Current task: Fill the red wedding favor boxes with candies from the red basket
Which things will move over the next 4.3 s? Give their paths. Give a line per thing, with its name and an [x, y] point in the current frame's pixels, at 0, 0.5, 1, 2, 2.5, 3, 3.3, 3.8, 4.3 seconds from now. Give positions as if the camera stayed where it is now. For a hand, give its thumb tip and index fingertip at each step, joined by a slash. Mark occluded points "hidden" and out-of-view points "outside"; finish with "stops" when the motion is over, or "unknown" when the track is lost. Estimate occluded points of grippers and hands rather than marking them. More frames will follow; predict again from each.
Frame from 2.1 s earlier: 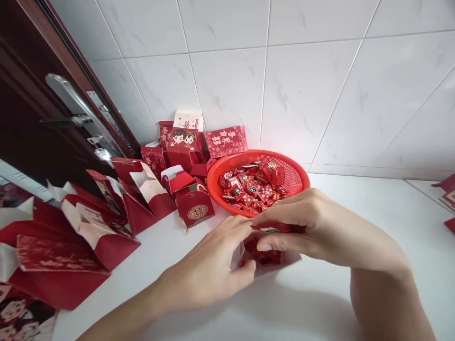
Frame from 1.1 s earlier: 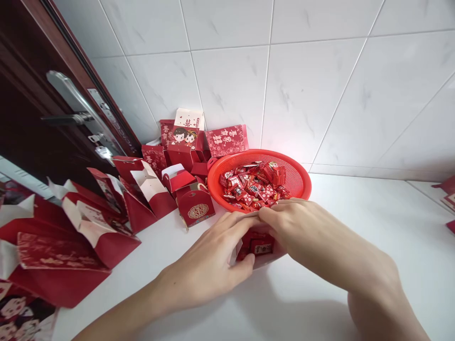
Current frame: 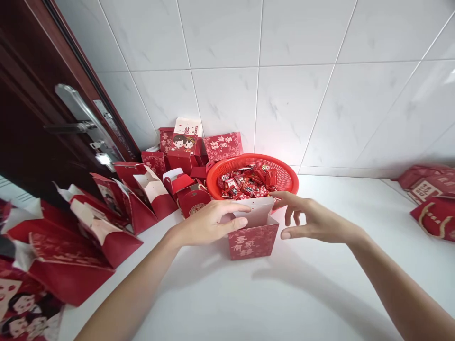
red floral favor box with gold characters: [252, 233] [252, 232] [251, 235] [418, 204] hidden hidden hidden hidden hidden
red floral favor box with gold characters: [65, 263] [65, 263] [65, 263] [65, 263] [65, 263] [65, 263] [65, 263] [62, 268] [127, 303]
left hand: [247, 221]/[253, 210] [240, 221]/[249, 192] [243, 224]/[241, 225] [262, 233]/[263, 235] [272, 257]/[278, 261] [261, 252]/[269, 254] [205, 246]/[217, 242] [21, 255]/[25, 254] [85, 249]/[102, 238]
right hand: [278, 231]/[267, 198] [272, 215]/[267, 205] [270, 226]/[259, 217] [439, 196]/[437, 199] unknown

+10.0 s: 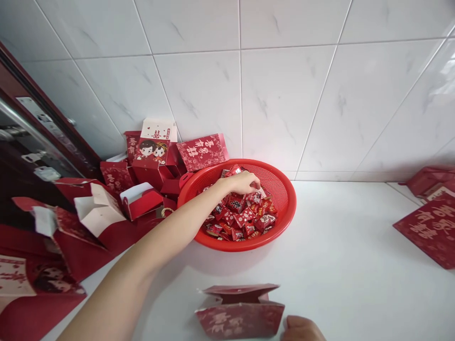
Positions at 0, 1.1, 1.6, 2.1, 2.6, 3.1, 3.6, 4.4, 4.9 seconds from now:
bunch of red and white wrapped candies: hidden hidden hidden [248, 197] [242, 178] [240, 182] [244, 180] stops
left hand: [254, 190]/[259, 191] [249, 198]/[244, 194] [245, 213]/[245, 205] [249, 203]/[244, 199] [251, 182]/[242, 182] [246, 192]/[247, 171] [243, 189]/[243, 171] [239, 184]/[242, 172] [244, 192]/[245, 178]

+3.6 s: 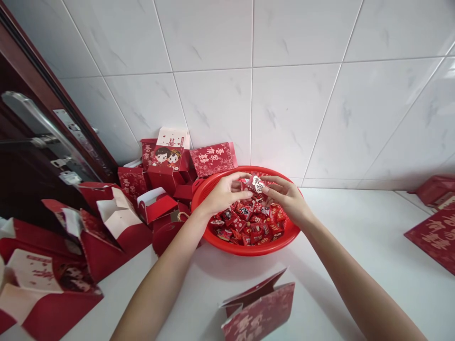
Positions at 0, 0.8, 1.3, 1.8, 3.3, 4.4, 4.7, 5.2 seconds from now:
bunch of red and white wrapped candies: [255, 186] [258, 184] [257, 186] [257, 185] [262, 185] [265, 188] [264, 188] [265, 184]
left hand: [254, 195]/[253, 177] [250, 190]/[252, 179] [255, 198]/[256, 184] [255, 196]/[255, 177] [252, 193]/[254, 177] [232, 226]/[242, 217] [247, 222]/[246, 216] [243, 181]/[244, 186]
right hand: [261, 187]/[258, 179] [268, 185]/[268, 177] [263, 190]/[265, 184] [265, 188]/[265, 180] [269, 182]/[267, 180] [265, 187]/[264, 186] [264, 186]/[262, 185] [266, 183]/[262, 182]

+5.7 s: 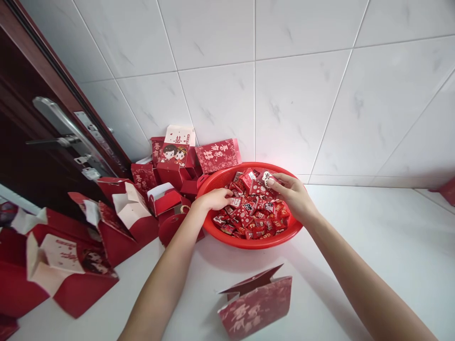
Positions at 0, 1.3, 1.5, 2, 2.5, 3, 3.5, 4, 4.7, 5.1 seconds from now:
bunch of red and white wrapped candies: [265, 181] [265, 182] [264, 184] [264, 184] [263, 181] [263, 181] [264, 181] [264, 180] [258, 187] [257, 186]
left hand: [231, 200]/[235, 198] [261, 199]/[262, 181] [259, 202]/[259, 182] [258, 201]/[258, 184] [256, 194]/[255, 177] [257, 195]/[256, 178] [256, 187]/[256, 177] [247, 176]/[251, 181] [259, 187]/[262, 186] [258, 184]/[261, 186]
right hand: [266, 179]/[264, 181] [274, 174]/[271, 172] [272, 176]/[269, 174] [272, 176]/[270, 173] [274, 174]/[272, 172] [274, 175]/[272, 171] [272, 177]/[270, 173] [273, 175]/[271, 172] [262, 183]/[258, 179] [262, 185]/[255, 177]

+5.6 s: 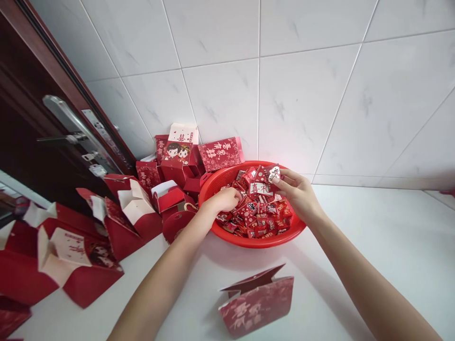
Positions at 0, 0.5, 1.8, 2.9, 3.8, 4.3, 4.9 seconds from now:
bunch of red and white wrapped candies: [266, 181] [267, 183] [264, 180] [279, 171] [275, 172] stops
left hand: [238, 201]/[242, 205] [234, 208]/[241, 208] [257, 188]/[250, 176] [252, 181]/[250, 176] [262, 188]/[261, 177] stops
right hand: [272, 178]/[269, 172] [273, 179]/[270, 175] [268, 178]/[264, 174] [286, 170]/[285, 161] [279, 175]/[279, 163] [280, 176]/[280, 163] [278, 177]/[275, 165]

